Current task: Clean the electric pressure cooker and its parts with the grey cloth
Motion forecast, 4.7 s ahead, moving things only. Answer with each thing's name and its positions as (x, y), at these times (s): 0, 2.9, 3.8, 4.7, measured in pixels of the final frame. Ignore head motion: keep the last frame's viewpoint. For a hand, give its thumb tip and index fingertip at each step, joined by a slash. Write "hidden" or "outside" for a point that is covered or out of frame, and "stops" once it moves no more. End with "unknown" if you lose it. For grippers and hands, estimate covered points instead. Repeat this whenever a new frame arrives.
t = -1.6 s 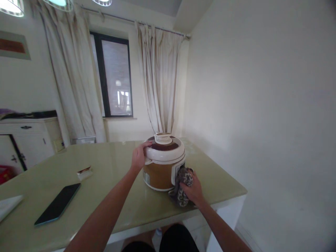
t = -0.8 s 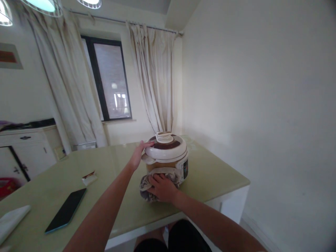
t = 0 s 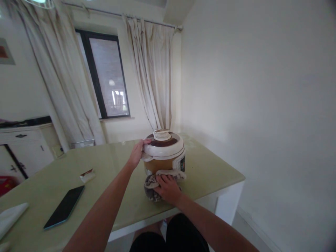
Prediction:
grey patterned cloth: (160, 186) (171, 157) (184, 144) (152, 151)
left hand: (143, 138)/(152, 142) (147, 141)/(152, 142) (147, 141)/(152, 142) (149, 140)/(151, 132)
right hand: (155, 189)/(153, 187) (170, 161)/(178, 149) (185, 141)/(182, 141) (162, 128)/(161, 122)

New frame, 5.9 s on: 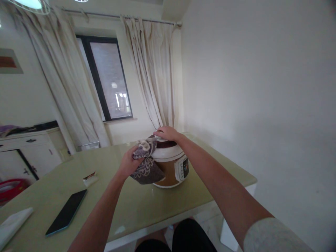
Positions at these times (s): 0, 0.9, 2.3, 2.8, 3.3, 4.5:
grey patterned cloth: (146, 162) (169, 164) hidden (179, 178) (177, 165) (160, 171)
left hand: (144, 156)/(145, 148) (168, 168)/(168, 159) unknown

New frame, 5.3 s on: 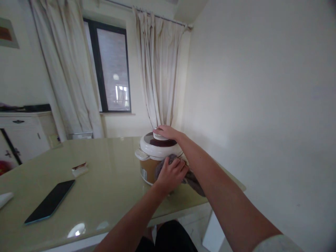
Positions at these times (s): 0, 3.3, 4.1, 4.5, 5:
grey patterned cloth: (176, 172) (162, 151) (162, 135) (167, 143) (157, 150)
left hand: (182, 171)/(185, 168) (166, 143)/(162, 139) (165, 129)/(160, 128) (173, 138)/(171, 133) (170, 139)/(167, 136)

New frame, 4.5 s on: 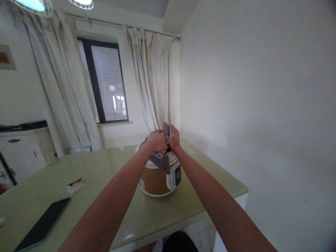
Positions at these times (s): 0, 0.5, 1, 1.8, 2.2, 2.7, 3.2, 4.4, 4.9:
grey patterned cloth: (162, 150) (151, 158) (150, 158) (170, 143) (153, 151) (138, 155) (142, 158) (174, 163) (182, 151)
left hand: (168, 144)/(166, 139) (163, 146)/(161, 143) (152, 170)/(143, 147) (148, 150)/(148, 146) (134, 147)/(142, 144) (131, 161)/(133, 157) (140, 176)/(138, 169) (139, 177)/(138, 170) (133, 172)/(132, 165)
right hand: (171, 123)/(165, 128) (155, 136)/(151, 132) (151, 145)/(149, 139) (170, 141)/(169, 131) (149, 151)/(157, 137) (130, 157)/(128, 149) (137, 160)/(132, 148) (176, 164)/(180, 154) (180, 151)/(183, 147)

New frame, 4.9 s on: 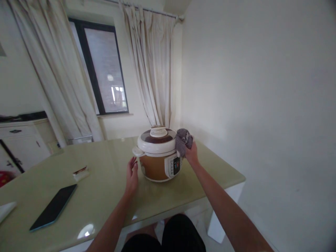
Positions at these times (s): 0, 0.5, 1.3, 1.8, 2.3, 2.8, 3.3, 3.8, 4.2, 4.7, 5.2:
grey patterned cloth: (183, 142) (174, 151) (162, 159) (163, 169) (153, 160) (148, 158) (149, 171) (155, 175) (185, 155) (179, 153) (166, 160)
left hand: (135, 162)/(134, 156) (145, 151)/(135, 144) (143, 149)/(137, 144) (143, 149)/(137, 144) (142, 150)/(137, 144) (137, 145)/(137, 145) stops
right hand: (182, 142)/(184, 139) (176, 153)/(182, 137) (162, 170)/(156, 155) (159, 175)/(156, 169) (150, 166)/(149, 155) (144, 161)/(144, 152) (144, 172)/(141, 166) (153, 178)/(149, 174) (186, 158)/(186, 148) (180, 157)/(180, 147) (163, 169)/(162, 157)

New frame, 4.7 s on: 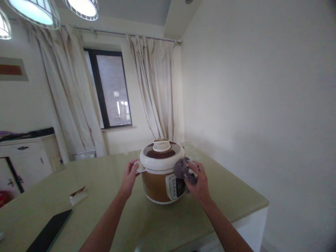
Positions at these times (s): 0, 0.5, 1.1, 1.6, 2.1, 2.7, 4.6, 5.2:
grey patterned cloth: (185, 171) (171, 181) (168, 184) (167, 171) (180, 148) (145, 159) (177, 153) (184, 150)
brown and white electric pressure cooker: (163, 173) (163, 173) (163, 173) (163, 173) (163, 173) (162, 173) (159, 180) (158, 180)
left hand: (139, 163)/(138, 162) (139, 163)/(138, 162) (139, 163)/(139, 162) (138, 163)/(139, 162) (138, 163)/(139, 162) (137, 164)/(138, 163) (136, 157)/(137, 155) (132, 156)/(137, 153)
right hand: (187, 176)/(186, 164) (168, 191)/(166, 177) (165, 191)/(162, 180) (164, 172)/(161, 159) (174, 141)/(177, 140) (134, 152)/(134, 151) (173, 148)/(177, 143) (179, 143)/(179, 144)

